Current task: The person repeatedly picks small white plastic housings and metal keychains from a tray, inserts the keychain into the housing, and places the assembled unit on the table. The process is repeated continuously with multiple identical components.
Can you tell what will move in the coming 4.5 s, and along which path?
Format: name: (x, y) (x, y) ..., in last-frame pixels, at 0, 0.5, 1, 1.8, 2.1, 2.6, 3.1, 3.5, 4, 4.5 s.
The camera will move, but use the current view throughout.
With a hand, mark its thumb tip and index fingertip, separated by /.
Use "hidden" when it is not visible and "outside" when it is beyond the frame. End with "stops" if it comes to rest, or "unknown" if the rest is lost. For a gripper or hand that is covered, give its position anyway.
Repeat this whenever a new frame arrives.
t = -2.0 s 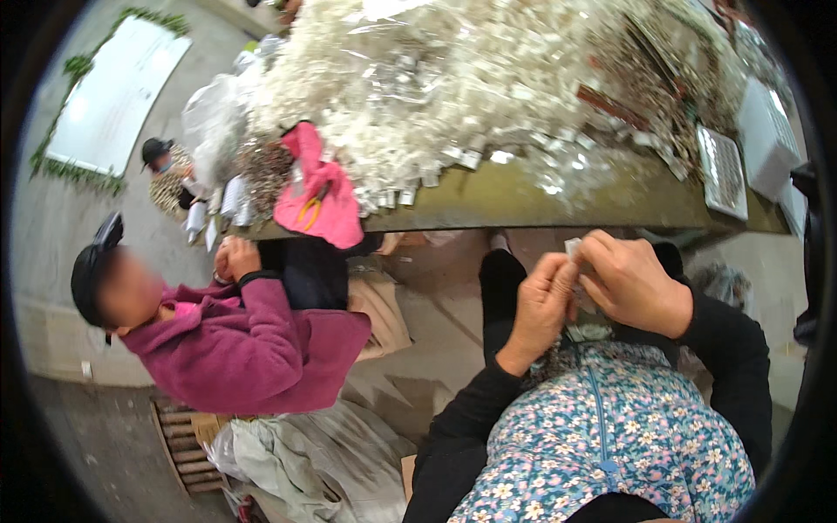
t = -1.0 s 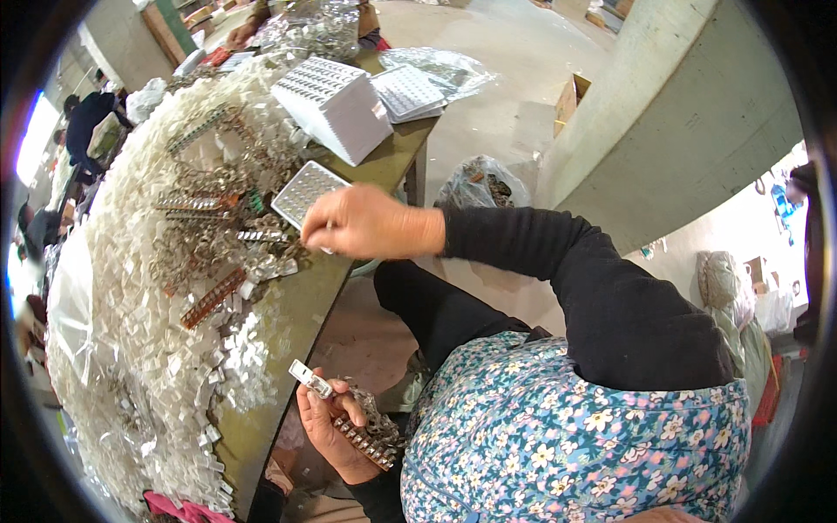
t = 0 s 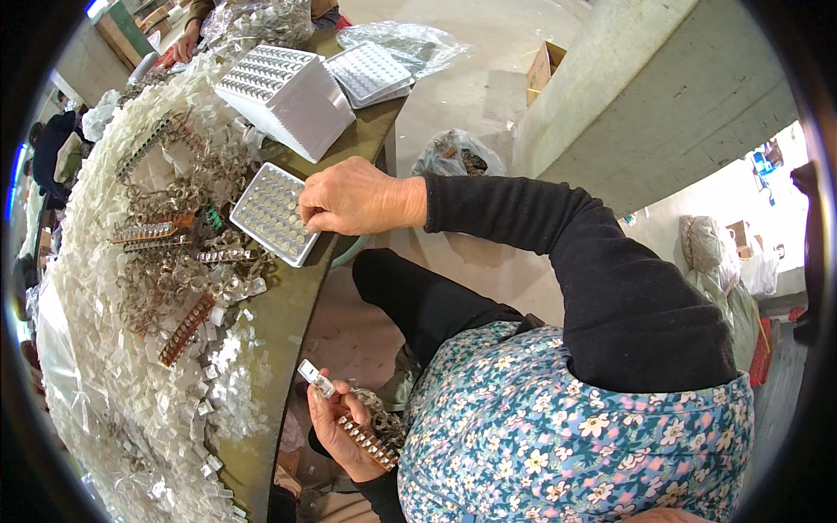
small white plastic hinged housing: (315, 378) (316, 379) (316, 378) (302, 371) (303, 371) (325, 387) (308, 373) (302, 370) (297, 375) (299, 380)
right hand: (314, 229)/(316, 219) (301, 224)/(311, 217) (307, 237)/(312, 230) (317, 382)/(310, 367) (321, 390)/(314, 378) (323, 381)/(317, 371) (303, 244)/(297, 238) (307, 313)/(303, 303) (321, 393)/(310, 384) (325, 392)/(314, 384)

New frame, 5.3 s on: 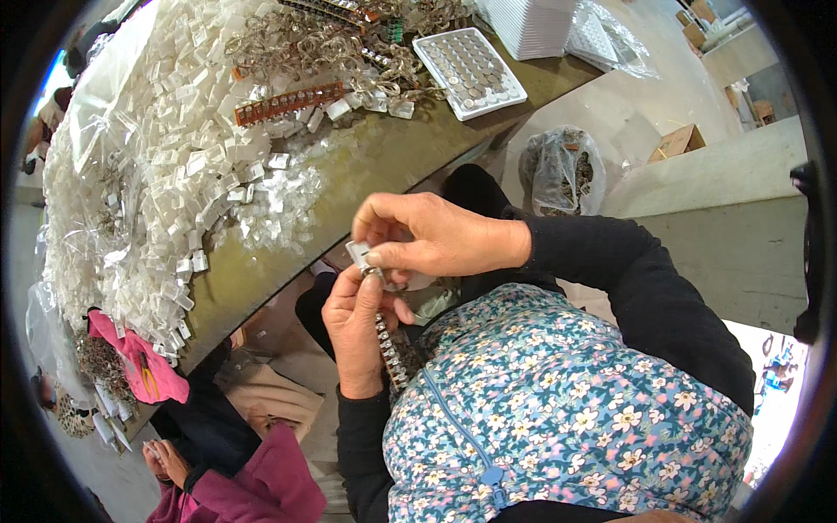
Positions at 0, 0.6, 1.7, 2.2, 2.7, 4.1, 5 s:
small white plastic hinged housing: (362, 258) (342, 272) (345, 296) (303, 322) (293, 326) hidden hidden
circuit board strip with bundled LED wires: (394, 353) (379, 365) (382, 366) (344, 388) (337, 387) (371, 374) (382, 366)
left hand: (369, 274)/(381, 263) (341, 287)/(355, 271) (331, 294)/(356, 284) (286, 335)/(291, 307) (278, 340)/(279, 314) (324, 304)/(344, 286) (339, 293)/(358, 286)
right hand: (376, 258)/(372, 245) (351, 266)/(340, 256) (370, 302)/(349, 295) (306, 304)/(284, 281) (303, 291)/(290, 283) (369, 307)/(336, 307) (369, 307)/(369, 300)

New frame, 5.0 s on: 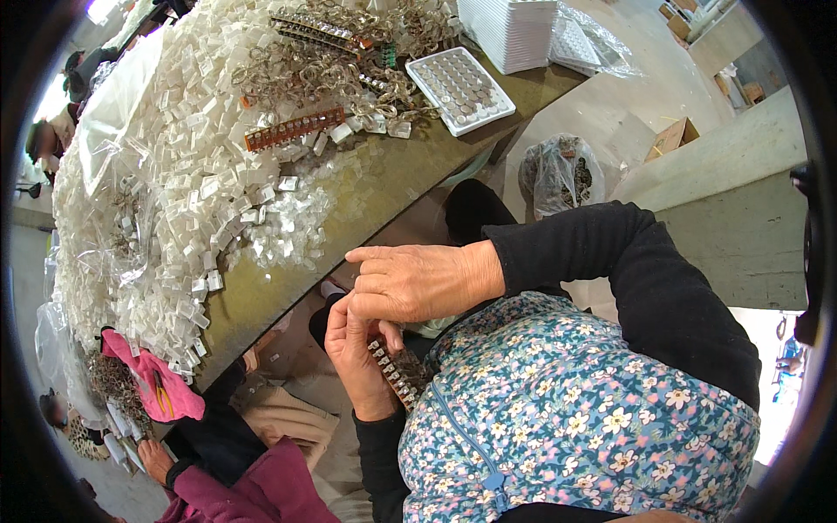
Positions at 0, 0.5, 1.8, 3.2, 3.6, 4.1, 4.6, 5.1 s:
circuit board strip with bundled LED wires: (395, 373) (391, 377) (368, 379) (342, 354) (347, 359) (328, 371) (309, 345) (338, 289)
small white plastic hinged housing: hidden hidden hidden (302, 279) (314, 283) (266, 296) (250, 301) (282, 330)
left hand: (350, 304)/(368, 298) (333, 310)/(352, 293) (315, 318)/(334, 316) (292, 288)/(314, 279) (296, 286)/(320, 297) (258, 305)/(282, 297) (242, 311)/(264, 295) (294, 341)/(296, 317)
right hand: (380, 316)/(379, 309) (366, 305)/(360, 297) (272, 209)/(272, 204) (296, 259)/(295, 258) (303, 260)/(300, 259) (344, 372)/(314, 341) (363, 357)/(327, 355) (348, 286)/(323, 267)

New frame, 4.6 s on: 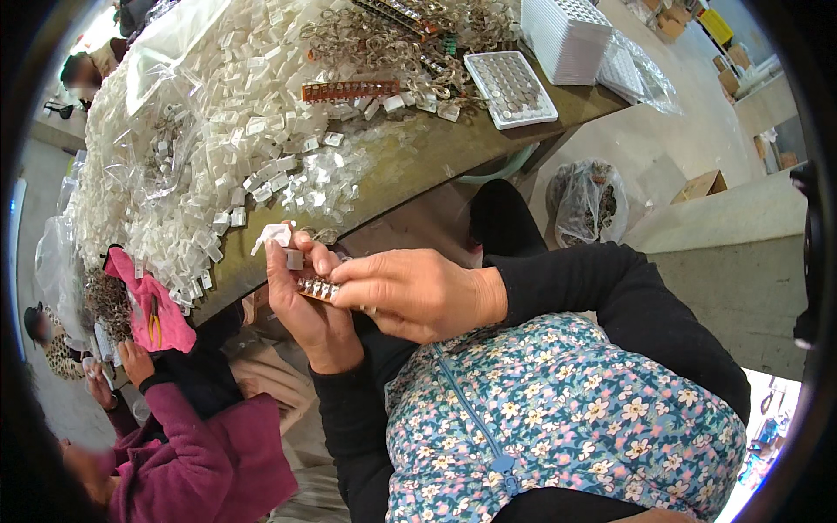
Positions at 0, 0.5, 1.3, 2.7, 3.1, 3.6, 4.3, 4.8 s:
circuit board strip with bundled LED wires: (322, 289) (366, 236) (372, 256) (366, 246) (375, 228) (330, 313) (366, 356) (368, 348)
small white plastic hinged housing: (273, 237) (298, 272) (313, 286) (321, 272) (312, 278) (294, 263) (300, 275) (310, 273)
small white plastic hinged housing: (294, 259) hidden hidden (319, 296) (309, 301) hidden hidden hidden
left hand: (263, 244)/(289, 233) (307, 284)/(313, 263) (330, 299)/(335, 282) (335, 278)/(339, 258) (319, 279)/(320, 262) (284, 275)/(298, 245) (286, 289)/(300, 253) (295, 289)/(311, 254)
right hand: (371, 313)/(340, 299) (377, 234)/(357, 214) (376, 252)/(363, 242) (367, 255)/(354, 239) (372, 247)/(355, 229) (367, 341)/(348, 326) (340, 286)/(338, 274) (347, 279)/(349, 266)

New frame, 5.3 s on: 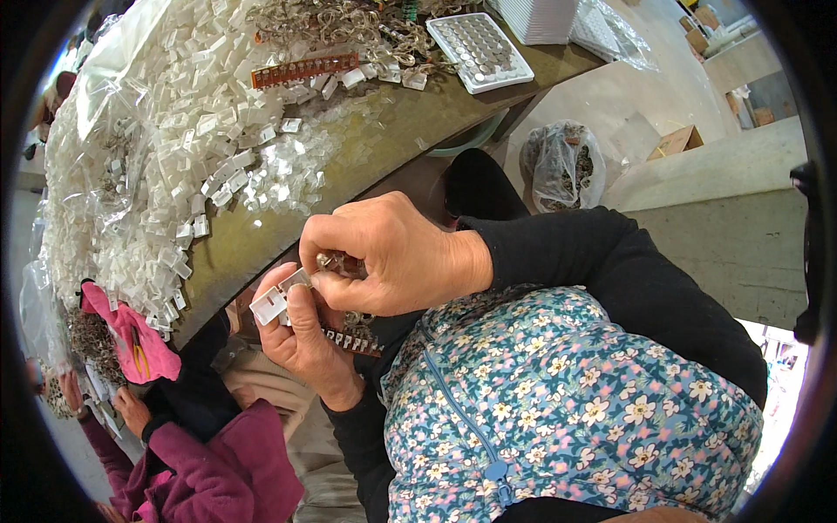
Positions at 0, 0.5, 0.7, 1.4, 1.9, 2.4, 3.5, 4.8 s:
circuit board strip with bundled LED wires: (352, 340) (353, 348) (357, 350) (363, 344) (384, 335) (394, 321) (406, 307) (402, 309)
small white plastic hinged housing: (280, 298) (285, 303) (284, 300) (298, 270) (323, 243) hidden (388, 215) (380, 221)
left hand: (289, 284)/(286, 265) (285, 300)/(285, 273) (279, 302)/(287, 274) (305, 275)/(327, 257) (340, 254)/(360, 241) (352, 247)/(373, 251) (376, 222)/(395, 205) (366, 228)/(390, 209)
right hand: (324, 279)/(328, 262) (322, 280)/(334, 284) (324, 279)/(335, 285) (334, 278)/(319, 259) (363, 249)/(342, 241) (368, 271)/(358, 249) (493, 67)/(492, 63) (475, 73)/(473, 71)

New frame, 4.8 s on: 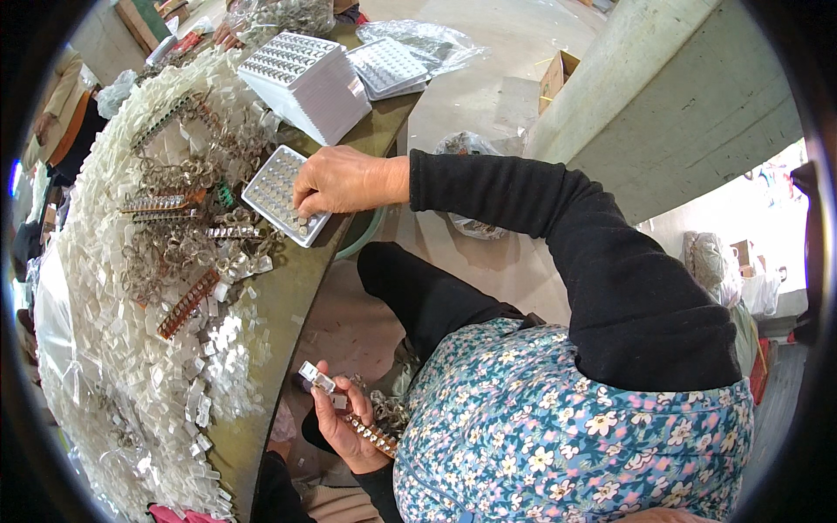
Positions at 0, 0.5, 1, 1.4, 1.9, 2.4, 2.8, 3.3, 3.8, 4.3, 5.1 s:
circuit board strip with bundled LED wires: (374, 431) (373, 430) (378, 431) (379, 430) (375, 430) (372, 428) (373, 429) (375, 427) (378, 431) (380, 429) (393, 431)
small white plastic hinged housing: (316, 378) (308, 374) (299, 368) (310, 370) (318, 371) (317, 368) (317, 367) (314, 368) (303, 372) (310, 372) (349, 371)
left hand: (309, 391)/(319, 362) (304, 391)/(313, 359) (305, 386)/(329, 371) (313, 383)/(336, 366) (309, 388)/(317, 359) (309, 385)/(320, 356) (308, 385)/(319, 355) (306, 385)/(319, 358) (305, 390)/(324, 375) (312, 390)/(327, 372) (355, 386)/(365, 374)
right hand: (305, 214)/(305, 208) (305, 267)/(300, 255) (323, 384)/(313, 373) (337, 381)/(327, 366) (306, 269)/(302, 261) (310, 233)/(308, 230) (313, 233)/(300, 234) (304, 261)/(304, 253) (328, 379)/(316, 373) (335, 387)/(325, 376) (347, 373)/(345, 367)

